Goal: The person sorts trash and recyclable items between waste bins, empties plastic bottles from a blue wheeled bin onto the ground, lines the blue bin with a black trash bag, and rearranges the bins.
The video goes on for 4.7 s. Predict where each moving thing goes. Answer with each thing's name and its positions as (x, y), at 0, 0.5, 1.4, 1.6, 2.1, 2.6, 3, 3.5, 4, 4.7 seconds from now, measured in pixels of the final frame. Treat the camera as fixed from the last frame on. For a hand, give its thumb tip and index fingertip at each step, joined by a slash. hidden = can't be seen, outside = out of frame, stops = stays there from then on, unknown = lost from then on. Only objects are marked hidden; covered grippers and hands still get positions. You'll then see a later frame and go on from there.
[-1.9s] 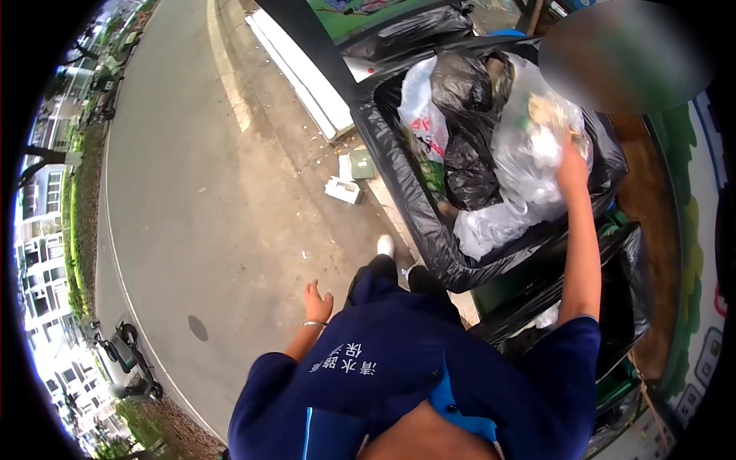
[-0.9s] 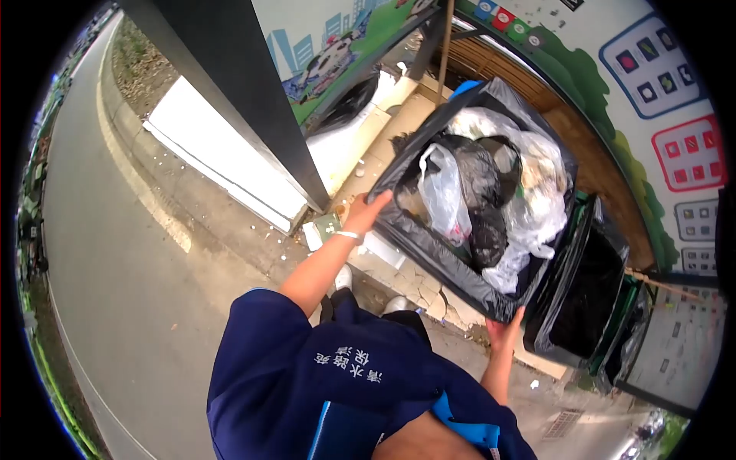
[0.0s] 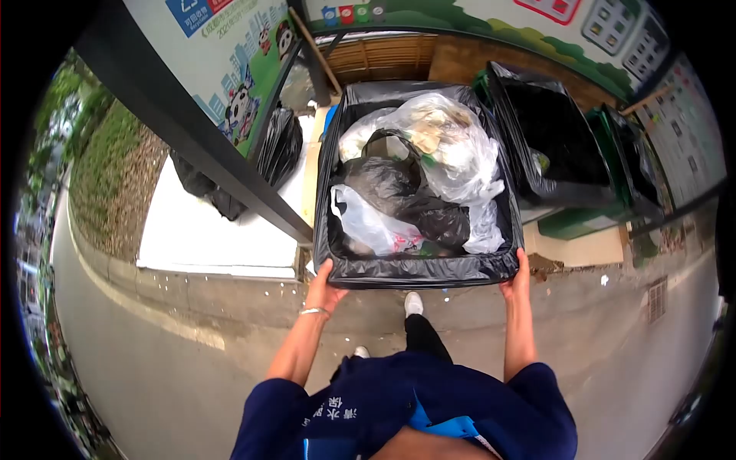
blue wheeled bin: (416, 190) (424, 267) (420, 298) (423, 293) (434, 328) (423, 417) (401, 438) (373, 432) (371, 444) (374, 423)
large filled black trash bag: (416, 190) (424, 265) (420, 287) (420, 282) (433, 320) (423, 419) (401, 439) (374, 428) (373, 435) (373, 420)
left hand: (330, 261)/(338, 259) (322, 338)/(330, 334) (321, 347)/(330, 339) (321, 346)/(331, 334) (313, 390)/(329, 376) (312, 457)/(317, 450) outside outside outside outside
right hand: (520, 249)/(509, 246) (501, 352)/(491, 342) (511, 332)/(500, 326) (509, 331)/(499, 324) (517, 382)/(506, 375) outside outside outside (463, 352)/(470, 342) (442, 317)/(448, 308)

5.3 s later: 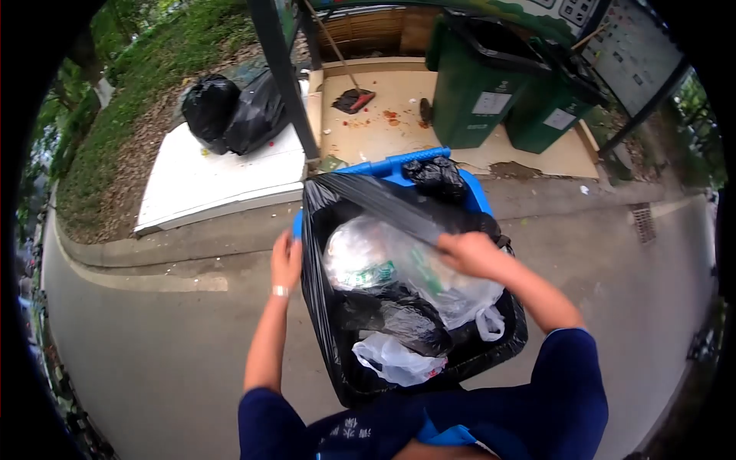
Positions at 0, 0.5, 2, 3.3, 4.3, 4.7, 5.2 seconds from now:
blue wheeled bin: (403, 270) (403, 270) (403, 270) (368, 268) (276, 331) (264, 312) (208, 307)
large filled black trash bag: (408, 287) (397, 290) (413, 344) (441, 246) (304, 317) (268, 301) (185, 294)
left hand: (298, 243)/(290, 233) (308, 178)/(311, 187) (327, 412)/(336, 414) (242, 432)/(241, 432) (252, 451)/(253, 450) (197, 436)/(198, 434) (193, 435)/(195, 435)
right hand: (447, 257)/(447, 247) (444, 271)/(441, 254) (528, 344)/(526, 352) (361, 172)/(368, 177) (271, 300)/(273, 305) (270, 301)/(269, 310) (209, 304)/(207, 308)

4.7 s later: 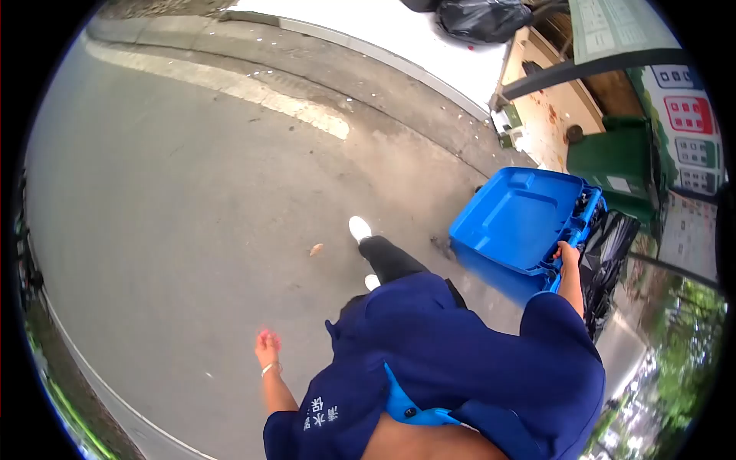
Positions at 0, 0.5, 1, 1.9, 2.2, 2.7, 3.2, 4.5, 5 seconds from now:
blue wheeled bin: (527, 236) (503, 207) (371, 116) (281, 70) stops
large filled black trash bag: (606, 264) (596, 232) (482, 136) (286, 2) (281, 11) (222, 20) (214, 22) hidden (268, 33)
left hand: (271, 337)/(269, 332) (249, 330)/(251, 328) (180, 241)/(180, 231) (322, 97)/(270, 43) (281, 89)/(280, 84) (306, 53)/(290, 23) (279, 20)/(227, 22) unknown
right hand: (559, 242)/(560, 249) (534, 214)/(536, 219) (318, 111)/(315, 116) (429, 84)/(438, 59) (401, 13)/outside (309, 63)/(300, 57) outside unknown

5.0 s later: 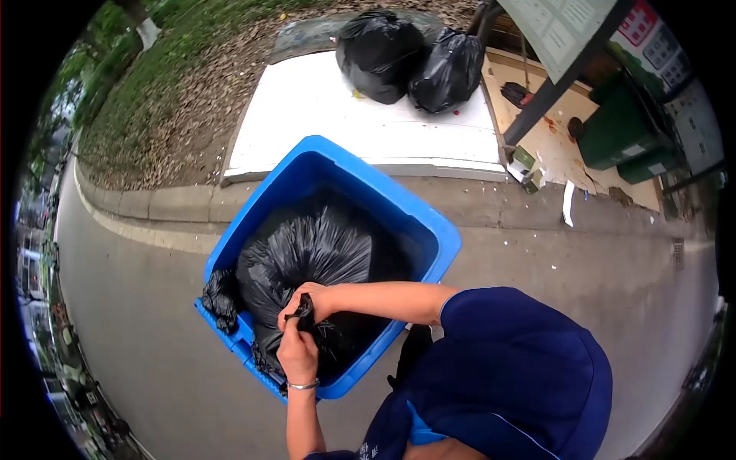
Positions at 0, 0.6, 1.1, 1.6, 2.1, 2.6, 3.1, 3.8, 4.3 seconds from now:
blue wheeled bin: (331, 264) (327, 266) (329, 334) (312, 342) (296, 298) (307, 233) (339, 190) (337, 192) (336, 185)
large filled black trash bag: (311, 270) (312, 263) (318, 335) (303, 337) (283, 297) (299, 249) (356, 181) (355, 196) (355, 182)
left hand: (299, 331)/(293, 319) (276, 373)/(278, 375) (358, 444)/(359, 443) (347, 440)/(346, 438) (309, 388)/(313, 388) (295, 278)/(291, 282) (360, 126)/(357, 132) (363, 136)/(361, 140) (355, 148)/(356, 150)
right hand: (297, 326)/(281, 322) (298, 325)/(301, 309) (340, 398)/(330, 397) (304, 384)/(299, 377) (264, 299)/(268, 295) (270, 178)/(292, 197) (366, 152)/(363, 155) (355, 166)/(352, 170) (360, 119)/(364, 127)

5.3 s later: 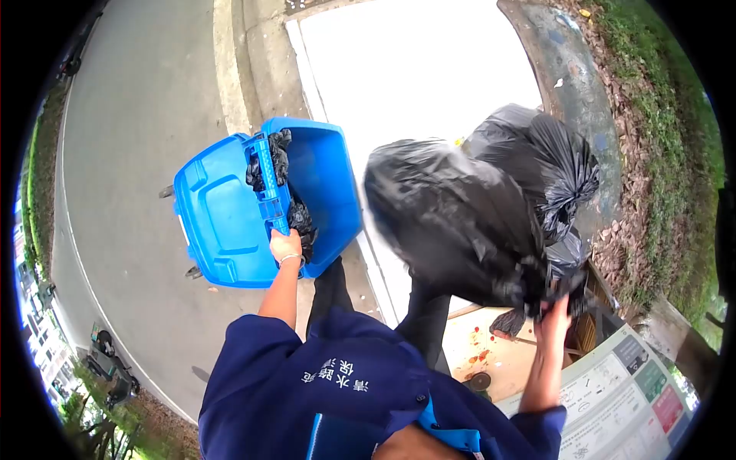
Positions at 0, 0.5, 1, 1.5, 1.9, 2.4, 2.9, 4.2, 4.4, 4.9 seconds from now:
blue wheeled bin: (267, 205) (277, 201) (269, 212) (204, 248) (199, 246) (168, 272) (146, 279) (138, 253) (141, 248) (147, 240)
crumpled empty black trash bags: (285, 193) (285, 193) (285, 193) (285, 193) (285, 193) (285, 193) (174, 199) (179, 130) (237, 29) (287, 78)
left hand: (290, 229)/(281, 232) (290, 229)/(283, 233) (296, 230)/(287, 228) (144, 297)/(141, 296) (132, 286)/(126, 282) (119, 280)/(112, 273) (114, 271)/(109, 265) (108, 257)/(104, 255) (107, 260)/(104, 258) (109, 264)/(106, 263)
right hand: (559, 285)/(547, 278) (521, 243)/(523, 246) (529, 285)/(548, 281) (493, 300)/(516, 298) (397, 301)/(416, 286) (183, 298)/(172, 270) (142, 261)/(133, 250) (87, 207)/(92, 189) (133, 130)/(146, 99) (238, 96)/(267, 70)

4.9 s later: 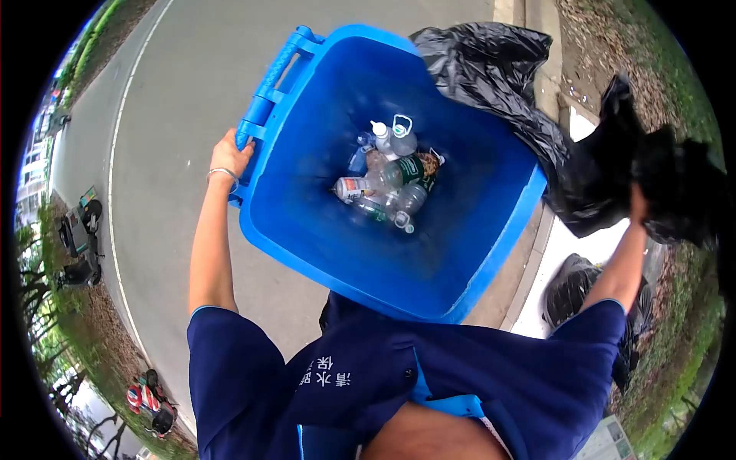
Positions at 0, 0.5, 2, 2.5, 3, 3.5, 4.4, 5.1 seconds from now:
blue wheeled bin: (389, 172) (383, 187) (406, 408) (422, 409) (424, 400) (422, 346) (413, 330) (413, 363)
crumpled empty black trash bags: (581, 149) (544, 187) stops
left hand: (251, 144)/(242, 139) (252, 142)/(244, 136) (381, 391)/(375, 389) (429, 408)/(421, 406) (418, 412)/(407, 405) (388, 305)/(394, 291) (402, 204)/(395, 197) (387, 272)/(384, 267)
right hand: (628, 185)/(644, 191) (496, 261)/(516, 245) (377, 404)/(386, 394) (422, 415)/(425, 405) (413, 398)/(409, 390) (400, 393)/(399, 392) (397, 405)/(393, 407) (397, 411)/(395, 412)

